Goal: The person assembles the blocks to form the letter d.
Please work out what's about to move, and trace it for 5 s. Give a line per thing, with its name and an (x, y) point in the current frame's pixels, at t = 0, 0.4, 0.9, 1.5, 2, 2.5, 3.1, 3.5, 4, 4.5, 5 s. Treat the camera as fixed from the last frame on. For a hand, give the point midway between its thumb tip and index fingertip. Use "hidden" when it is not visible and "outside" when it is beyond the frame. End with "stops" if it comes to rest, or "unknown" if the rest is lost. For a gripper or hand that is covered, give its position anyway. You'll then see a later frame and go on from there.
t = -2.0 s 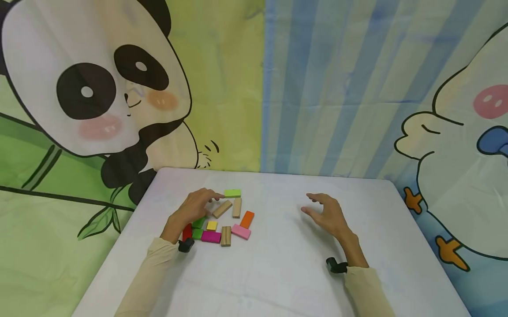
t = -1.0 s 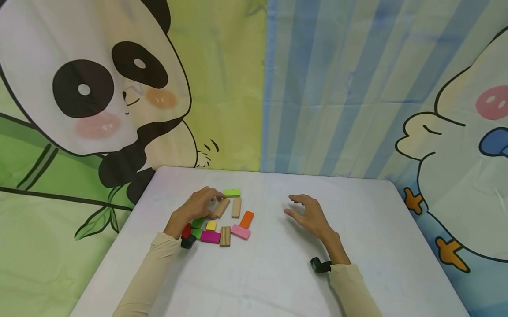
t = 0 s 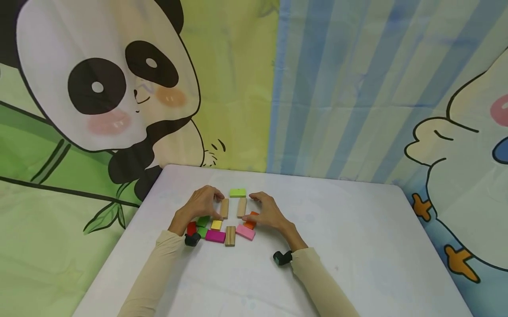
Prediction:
plain wooden block: (225, 208) (224, 208) (224, 208) (224, 208) (224, 209) (225, 209) (225, 209) (236, 208) (270, 227) (285, 241) (302, 244)
plain wooden block: (241, 207) (241, 207) (241, 208) (240, 207) (264, 207) (301, 215) (309, 216) stops
left hand: (222, 210) (222, 210) (222, 210) (222, 209) (222, 210) (222, 210) (222, 210) (233, 209) (266, 228) (281, 243) (298, 245)
right hand: (244, 208) (241, 208) (239, 208) (239, 208) (262, 208) (299, 215) (308, 216) (308, 216) (308, 216) (307, 216) (310, 212)

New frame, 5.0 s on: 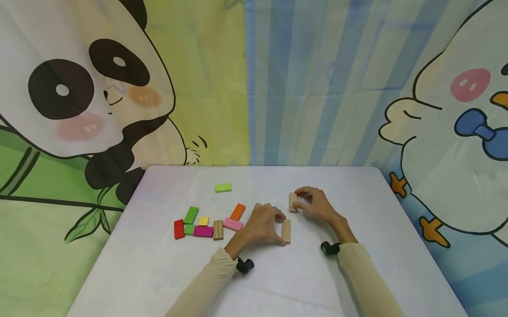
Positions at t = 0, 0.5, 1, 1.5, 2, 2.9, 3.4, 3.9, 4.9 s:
left hand: (283, 232) (289, 230) (290, 229) (291, 229) (291, 228) (291, 228) (281, 220) (261, 210) (214, 227)
right hand: (293, 200) (294, 200) (294, 201) (293, 202) (293, 202) (293, 202) (293, 205) (291, 215) (292, 218)

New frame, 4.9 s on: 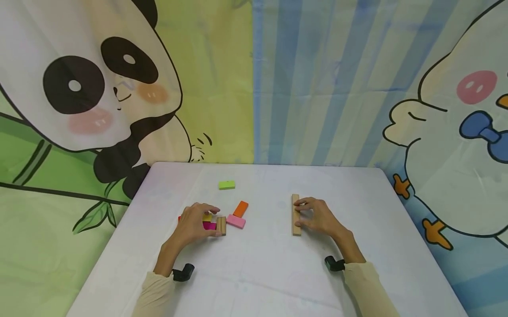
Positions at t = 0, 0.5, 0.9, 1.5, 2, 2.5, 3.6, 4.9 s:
striped wooden block: (221, 225) (222, 226) (224, 239) (254, 249) (268, 224) (273, 204) (280, 192) (292, 186)
left hand: (217, 223) (219, 227) (223, 241) (253, 251) (267, 226) (271, 205) (276, 193) (286, 185)

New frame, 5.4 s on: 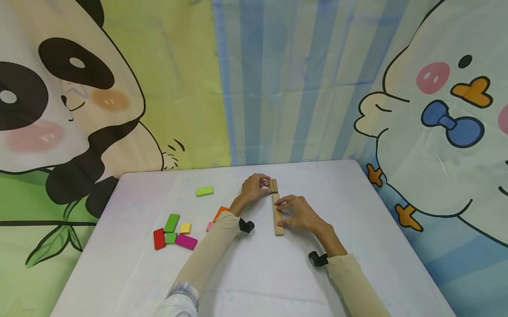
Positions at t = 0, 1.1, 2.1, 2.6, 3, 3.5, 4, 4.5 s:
orange block: (221, 212) (221, 212) (221, 212) (221, 214) (230, 205) (243, 193) (256, 181) (264, 177)
left hand: (269, 185) (271, 187) (218, 209) (217, 214) (224, 205) (238, 192) (252, 181) (260, 176)

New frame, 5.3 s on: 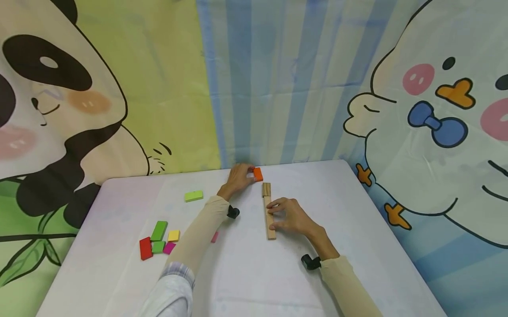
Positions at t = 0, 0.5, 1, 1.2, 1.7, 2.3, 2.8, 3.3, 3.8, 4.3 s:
left hand: (253, 173) (260, 174) (261, 174) (261, 174) (262, 175) (262, 175) (262, 175) (244, 170) (194, 180) (188, 194)

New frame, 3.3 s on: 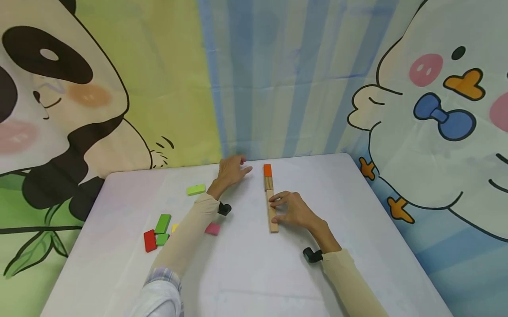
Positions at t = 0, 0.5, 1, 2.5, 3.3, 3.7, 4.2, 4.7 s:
lime green block: (196, 189) (197, 189) (198, 188) (226, 191) (244, 191) (249, 192) (254, 192) (256, 191)
left hand: (246, 165) (197, 174) (190, 188) (222, 193) (238, 192) (243, 192) (247, 193) (249, 194)

